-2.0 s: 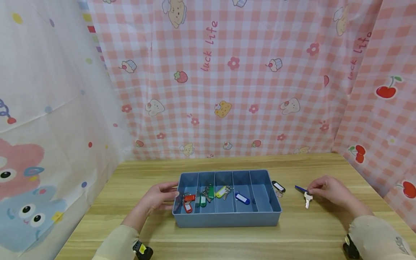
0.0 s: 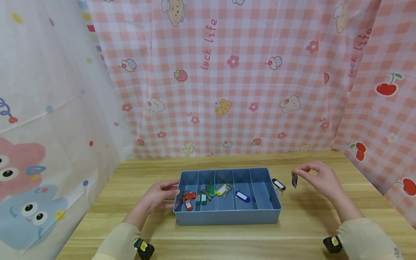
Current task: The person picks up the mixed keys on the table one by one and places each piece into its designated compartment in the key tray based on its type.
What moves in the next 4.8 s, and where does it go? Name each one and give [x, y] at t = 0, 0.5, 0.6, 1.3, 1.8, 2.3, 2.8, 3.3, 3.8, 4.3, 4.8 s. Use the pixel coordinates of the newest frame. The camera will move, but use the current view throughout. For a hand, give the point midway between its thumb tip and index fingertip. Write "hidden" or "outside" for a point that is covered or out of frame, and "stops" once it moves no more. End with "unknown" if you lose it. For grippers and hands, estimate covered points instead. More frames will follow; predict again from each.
key with blue tag: [294, 180] [282, 175] [278, 175] [260, 178] [252, 183] [248, 187] [247, 189] [241, 201] stops
right hand: [290, 168] [278, 165] [275, 165] [256, 169] [248, 174] [243, 177] [242, 179] [243, 179] [245, 177] [254, 177] [266, 173]

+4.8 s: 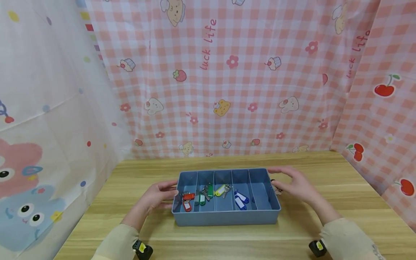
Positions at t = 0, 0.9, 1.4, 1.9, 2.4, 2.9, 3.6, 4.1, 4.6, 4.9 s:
key with black tag: [276, 187] [276, 187] [276, 187] [278, 186] [277, 186] [276, 186] [279, 187] [286, 191] [284, 182] [283, 180]
right hand: [265, 174] [273, 179] [273, 182] [274, 185] [273, 186] [275, 188] [278, 185] [279, 180] [280, 173] [279, 170]

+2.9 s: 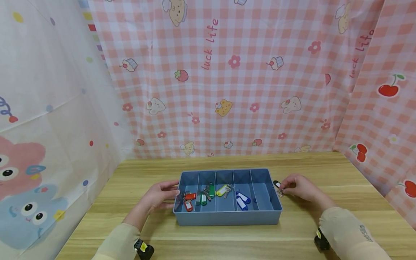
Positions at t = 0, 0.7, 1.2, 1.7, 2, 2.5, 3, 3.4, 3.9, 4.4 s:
key with black tag: [278, 186] [281, 188] [288, 191] [286, 183] [285, 181] [279, 180] [271, 183] [268, 187] [267, 191] hidden
right hand: [277, 188] [280, 186] [281, 180] [282, 173] [281, 170] [275, 170] [266, 172] [264, 177] [262, 180] unknown

